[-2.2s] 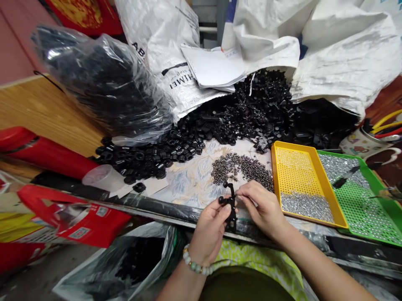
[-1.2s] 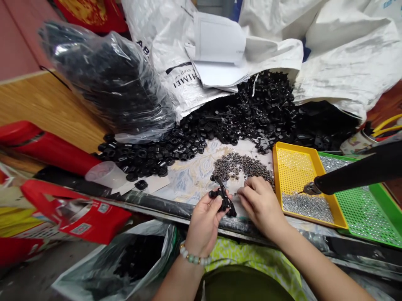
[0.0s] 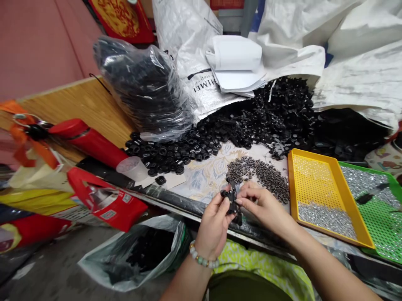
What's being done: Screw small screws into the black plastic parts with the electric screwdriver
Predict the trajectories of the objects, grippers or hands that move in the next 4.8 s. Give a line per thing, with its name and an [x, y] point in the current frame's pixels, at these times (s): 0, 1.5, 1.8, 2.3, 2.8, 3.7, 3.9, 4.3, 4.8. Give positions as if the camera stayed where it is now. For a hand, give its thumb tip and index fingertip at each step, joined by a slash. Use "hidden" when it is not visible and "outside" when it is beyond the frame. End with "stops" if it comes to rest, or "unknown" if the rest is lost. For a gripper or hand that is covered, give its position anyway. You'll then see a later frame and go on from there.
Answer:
black plastic chassis frame with knobs: [233, 203] [257, 203] [256, 204] [261, 207] [263, 207] [257, 206] [257, 206] [252, 208] [251, 205]
black plastic housing piece: hidden [211, 182] [206, 183] [240, 206] [241, 204] [249, 209] [249, 209] [246, 209] [245, 204]
left hand: [229, 199]/[229, 188] [206, 179]/[214, 179] [206, 188]/[204, 171] [244, 204]/[239, 186] [240, 198]/[238, 185] [252, 209]/[248, 194] [252, 209]/[248, 194] [246, 203]/[246, 188] [247, 208]/[243, 186]
right hand: [239, 199]/[238, 205] [255, 203]/[252, 204] [255, 203]/[253, 201] [260, 207]/[259, 196] [257, 209]/[256, 201] [254, 205]/[257, 207] [253, 205]/[256, 207] [250, 205]/[257, 210] [246, 204]/[245, 205]

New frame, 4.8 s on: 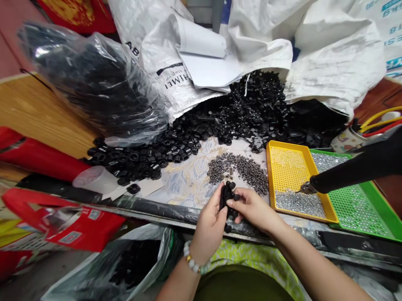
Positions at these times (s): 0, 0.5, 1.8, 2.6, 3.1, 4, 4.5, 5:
black plastic chassis frame with knobs: [231, 203] [220, 202] [215, 202] [235, 213] [224, 199] [228, 203] [228, 205] [256, 217]
black oblong plastic cover: hidden hidden [218, 206] [233, 206] [225, 203] [229, 207] [229, 210] [257, 220]
black electric screwdriver: [358, 169] [358, 169] [358, 169] [358, 169] [358, 169] [358, 169] [358, 169] [368, 150]
left hand: [227, 206]/[222, 184] [227, 199]/[225, 191] [211, 200]/[211, 188] [216, 201]/[222, 194] [220, 200]/[219, 191] [220, 201]/[222, 194] [226, 205]/[224, 197] [255, 208]/[251, 202]
right hand: [225, 203]/[225, 204] [298, 130]/[291, 131] [226, 210]/[230, 216] [247, 219]/[236, 214] [238, 218]/[238, 209] [244, 216]/[243, 212] [247, 218]/[245, 212] unknown

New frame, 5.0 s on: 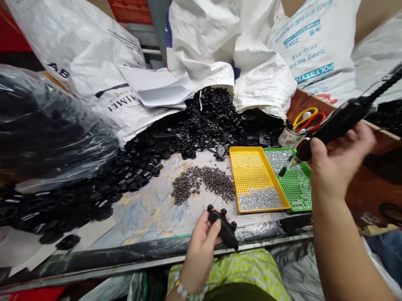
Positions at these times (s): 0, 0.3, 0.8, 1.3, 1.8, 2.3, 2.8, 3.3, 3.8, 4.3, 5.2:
black plastic chassis frame with knobs: [223, 227] [229, 230] [229, 229] [229, 226] [228, 228] [228, 230] [223, 224] [223, 218] stops
black oblong plastic cover: [224, 230] [229, 231] [229, 230] [229, 228] [229, 230] [229, 233] [223, 227] [223, 219] [223, 220] [220, 215] [220, 215]
black electric screwdriver: [294, 144] [296, 137] [278, 137] [275, 137] [273, 178] [268, 197] [286, 127] [268, 134] [266, 136] [273, 177] [269, 179]
left hand: [219, 219]/[219, 212] [232, 218]/[225, 211] [229, 217]/[228, 212] [228, 216]/[228, 211] [231, 217]/[230, 218] [232, 215]/[226, 221] [224, 215]/[222, 207] [228, 219]/[221, 205] [228, 220]/[221, 205] [229, 219]/[223, 207] [230, 218]/[224, 206]

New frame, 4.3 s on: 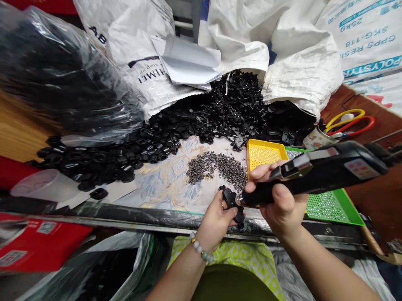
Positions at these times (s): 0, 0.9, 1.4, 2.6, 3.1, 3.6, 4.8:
black plastic chassis frame with knobs: [233, 206] [233, 206] [230, 203] [226, 200] [225, 200] [185, 200] [187, 195]
black oblong plastic cover: [232, 201] [231, 201] [230, 203] [226, 199] [225, 199] [185, 199] [186, 195]
black electric screwdriver: [311, 174] [305, 176] [300, 130] [298, 174] [297, 191] [311, 139] [311, 139]
left hand: [240, 207]/[235, 195] [242, 207]/[237, 195] [234, 206]/[230, 189] [234, 205]/[229, 191] [236, 205]/[229, 191] [190, 201]/[184, 184] [196, 207]/[181, 184]
right hand: [275, 184]/[273, 169] [267, 189]/[266, 171] [288, 131]/[289, 131] [268, 182]/[268, 169] [257, 205]/[261, 184] unknown

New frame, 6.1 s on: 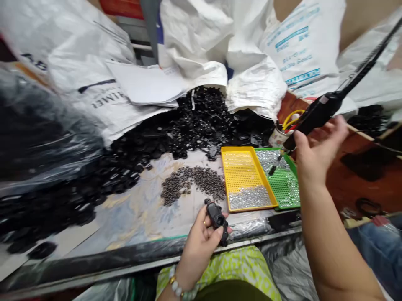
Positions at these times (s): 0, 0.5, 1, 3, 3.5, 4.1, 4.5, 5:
black plastic chassis frame with knobs: [217, 221] [222, 220] [221, 219] [135, 243] hidden hidden hidden hidden
black electric screwdriver: [314, 117] [345, 159] [341, 162] [307, 127] stops
black plastic chassis frame with knobs: hidden hidden hidden hidden hidden [178, 218] [187, 256] [181, 250]
left hand: [222, 223]/[213, 205] [231, 219]/[215, 204] [229, 219]/[214, 204] [168, 229]/[169, 213] [206, 213]/[211, 205] [139, 220]/[144, 202] [168, 271]/[183, 255] [179, 247]/[183, 230]
right hand: [293, 137]/[324, 119] [322, 159]/[332, 158] [321, 162]/[329, 161] [244, 154]/[240, 143] [230, 129]/[231, 126] [199, 208]/[202, 206] [195, 219]/[197, 216] [197, 200]/[198, 198]

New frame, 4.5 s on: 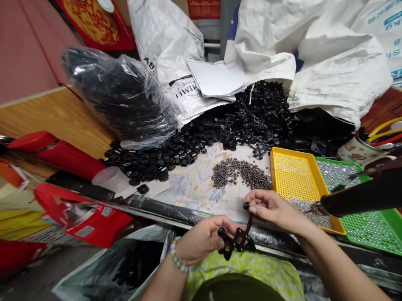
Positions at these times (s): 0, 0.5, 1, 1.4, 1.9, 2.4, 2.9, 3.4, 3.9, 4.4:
black plastic chassis frame with knobs: [239, 236] [231, 228] [222, 206] [225, 207] [227, 208] [230, 210] [226, 205] [225, 201] [223, 202] [222, 204]
left hand: [226, 240]/[233, 233] [230, 225]/[232, 213] [220, 205]/[220, 196] [225, 206]/[224, 197] [227, 208]/[226, 197] [229, 208]/[228, 196] [225, 204]/[223, 193] [223, 200]/[219, 190] [222, 200]/[219, 190] [220, 201]/[217, 192]
right hand: [248, 207]/[247, 205] [250, 191]/[248, 189] [242, 177]/[243, 181] [234, 196]/[234, 200] [235, 196]/[234, 203] [236, 198]/[235, 206] [253, 181]/[248, 182] [243, 181]/[242, 183] stops

